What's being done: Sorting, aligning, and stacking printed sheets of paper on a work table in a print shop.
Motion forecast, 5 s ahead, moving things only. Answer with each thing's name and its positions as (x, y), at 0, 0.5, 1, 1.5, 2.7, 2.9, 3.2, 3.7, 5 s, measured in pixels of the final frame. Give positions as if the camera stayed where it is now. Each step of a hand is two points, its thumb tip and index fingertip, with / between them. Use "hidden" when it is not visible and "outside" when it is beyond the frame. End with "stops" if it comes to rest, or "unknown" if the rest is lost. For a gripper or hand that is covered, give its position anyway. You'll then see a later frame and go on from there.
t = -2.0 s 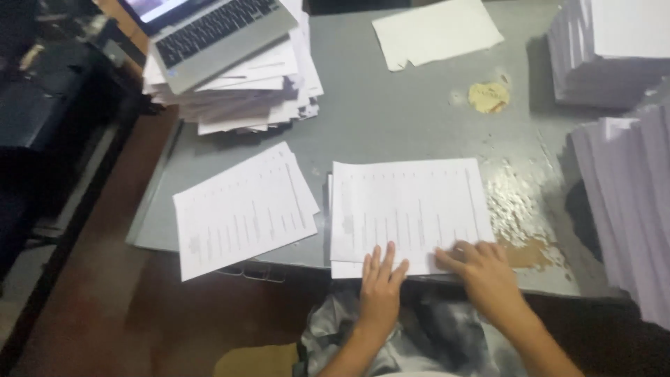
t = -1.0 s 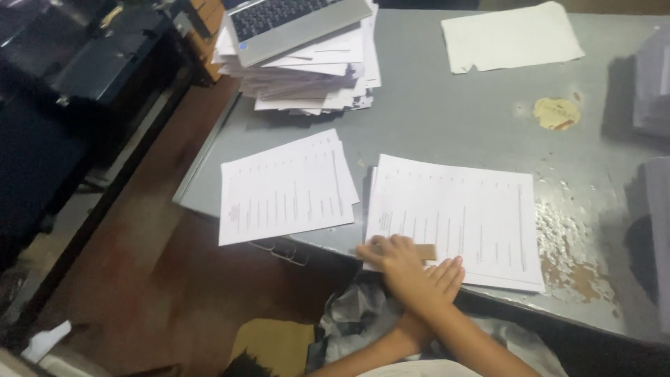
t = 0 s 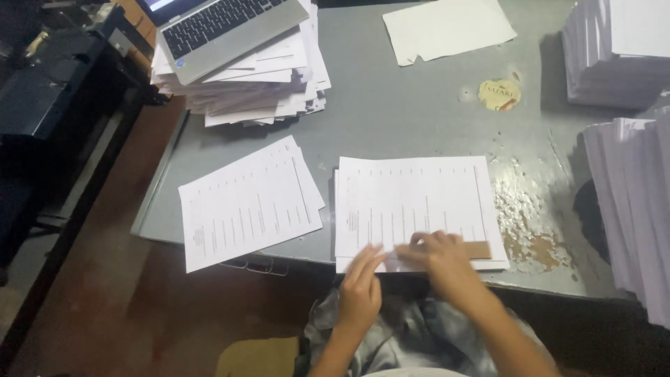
wooden folding stick: (448, 250) (590, 267) (563, 246) stops
folded printed sheet: (417, 209) (419, 209) (423, 213) (435, 207) (420, 213) (430, 216) (432, 225) (416, 247) (257, 197)
left hand: (369, 275)/(384, 259) (392, 271)/(392, 253) (393, 259)/(392, 256) (396, 253)/(399, 255) (366, 253)/(377, 256) (394, 262)/(399, 265) (339, 260)/(342, 261) (339, 271)/(346, 257) (342, 255)/(341, 245)
right hand: (429, 264)/(397, 251) (550, 273)/(518, 251) (430, 259)/(429, 253) (409, 254)/(409, 257) (545, 256)/(551, 242) (437, 283)/(431, 249) (449, 267)/(426, 256) (426, 292)/(397, 273) (448, 262)/(441, 247)

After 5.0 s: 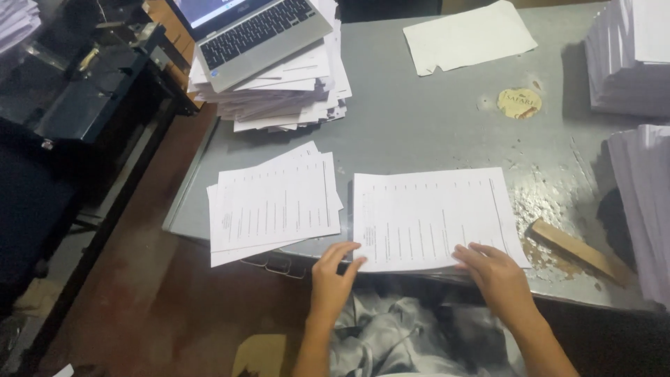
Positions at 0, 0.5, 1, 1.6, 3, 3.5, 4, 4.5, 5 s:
thick stack of printed sheets: (435, 220) (439, 221) (435, 224) (434, 220) (431, 284) (467, 238) (443, 236) (432, 232) (406, 223)
left hand: (357, 258)/(356, 248) (347, 261)/(357, 271) (344, 262)/(357, 269) (354, 263)/(361, 267) (356, 281)/(353, 270) (371, 250)/(362, 232) (366, 239)/(366, 237) (358, 237)/(363, 238) (333, 240)/(338, 228)
right hand: (463, 269)/(456, 254) (467, 259)/(461, 247) (483, 237)/(479, 234) (477, 251)/(472, 242) (498, 311)/(498, 299) (520, 270)/(529, 256) (513, 252)/(510, 246) (523, 251)/(521, 248) (509, 246)/(504, 235)

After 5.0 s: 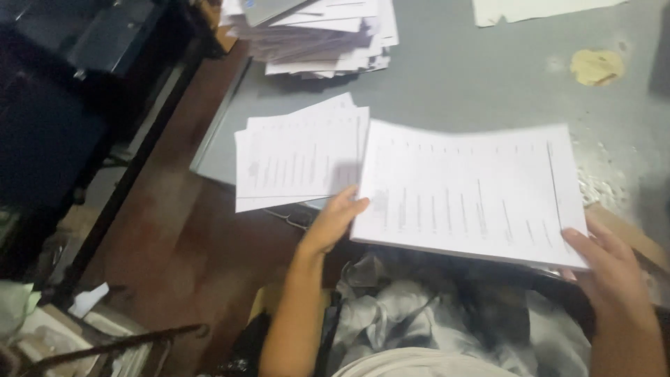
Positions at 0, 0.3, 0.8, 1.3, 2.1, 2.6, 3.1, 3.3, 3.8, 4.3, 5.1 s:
thick stack of printed sheets: (469, 193) (337, 157) (303, 167) (369, 216) (469, 264) (503, 193) (507, 195) (503, 190) (500, 193) (510, 190) (504, 183)
fanned pile of printed sheets: (298, 155) (298, 155) (301, 160) (374, 205) (474, 251) hidden hidden hidden hidden hidden hidden
left hand: (367, 203)/(373, 191) (260, 179)/(255, 170) (256, 191)/(240, 193) (307, 216)/(298, 210) (397, 259)/(392, 241) (409, 192)/(397, 174) (418, 198)/(401, 172) (418, 195)/(410, 184) (416, 205)/(401, 185) (479, 209)/(462, 119) (419, 199)/(408, 185)
right hand: (563, 232)/(557, 219) (405, 178)/(418, 155) (350, 179)/(360, 156) (423, 271)/(437, 234) (531, 300)/(534, 285) (575, 223)/(583, 218) (565, 215)/(599, 185) (555, 210)/(575, 197) (538, 226)/(547, 221) (537, 217)/(552, 206) (534, 223)/(549, 216)

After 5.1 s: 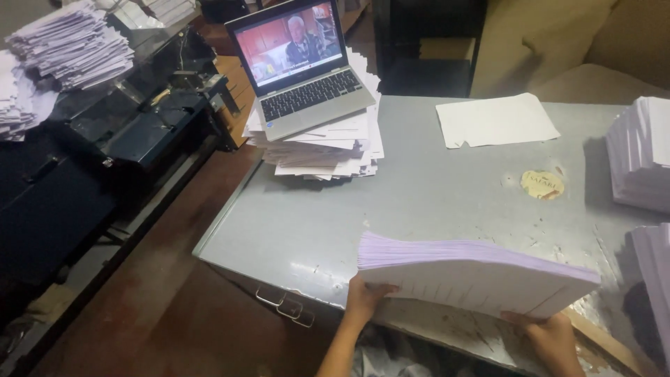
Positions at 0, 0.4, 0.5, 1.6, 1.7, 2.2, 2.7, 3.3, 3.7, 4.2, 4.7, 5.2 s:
thick stack of printed sheets: (473, 278) (473, 270) (462, 271) (457, 279) stops
left hand: (398, 290)/(389, 276) (388, 296)/(383, 278) (385, 302)/(378, 277) (392, 291)/(387, 279) (403, 304)/(387, 280) (413, 298)/(390, 278) (407, 300)/(388, 278) (343, 284)/(379, 286) (368, 288)/(376, 287) (404, 303)/(382, 284) (408, 310)/(383, 286) (404, 313)/(376, 288)
right hand: (506, 318)/(520, 312) (508, 316)/(518, 310) (509, 321)/(522, 306) (425, 322)/(422, 300) (425, 321)/(423, 300) (426, 319)/(424, 298) (428, 311)/(423, 297) (436, 309)/(428, 296) (438, 308)/(430, 296) (437, 308)/(430, 297) (438, 307)/(431, 297) (445, 303)/(435, 301)

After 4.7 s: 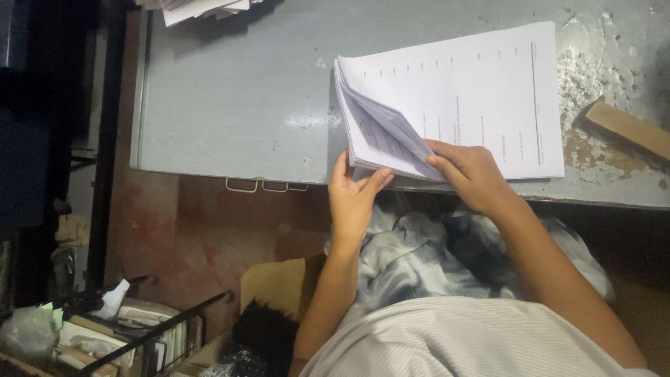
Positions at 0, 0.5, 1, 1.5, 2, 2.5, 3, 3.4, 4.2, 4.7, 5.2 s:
left hand: (390, 170)/(356, 145) (386, 174)/(349, 150) (377, 181)/(348, 154) (389, 168)/(357, 148) (399, 164)/(373, 140) (393, 161)/(372, 139) (388, 156)/(372, 141) (378, 161)/(375, 151) (381, 164)/(376, 155) (413, 156)/(392, 135) (412, 158)/(391, 137)
right hand: (428, 157)/(419, 144) (438, 148)/(426, 146) (455, 112)/(448, 119) (419, 163)/(418, 153) (418, 170)/(419, 152) (420, 168)/(421, 152) (420, 168)/(421, 153) (419, 167)/(419, 152) (419, 167)/(421, 152) (432, 159)/(426, 146) (426, 163)/(424, 148)

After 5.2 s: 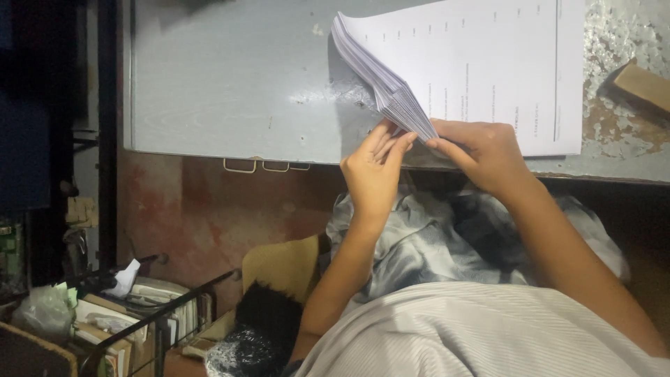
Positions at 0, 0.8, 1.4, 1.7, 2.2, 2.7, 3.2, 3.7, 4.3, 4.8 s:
thick stack of printed sheets: (466, 79) (465, 77) (465, 76) (466, 75) (459, 74) (455, 80) (452, 80) (451, 89) (446, 91) (442, 92)
folded printed sheet: hidden hidden hidden hidden (358, 150) (371, 161) (408, 124) (453, 79) (446, 81) (442, 83)
left hand: (413, 135)/(390, 111) (414, 134)/(391, 112) (413, 133)/(387, 111) (404, 144)/(372, 120) (366, 138)/(349, 124) (314, 153)/(305, 135) unknown
right hand: (428, 140)/(426, 123) (431, 138)/(430, 129) (426, 138)/(425, 128) (425, 140)/(424, 128) (415, 144)/(410, 125) (419, 156)/(396, 135) (404, 161)/(399, 137) (549, 127)/(566, 100) (533, 141)/(576, 94) (528, 141)/(571, 99)

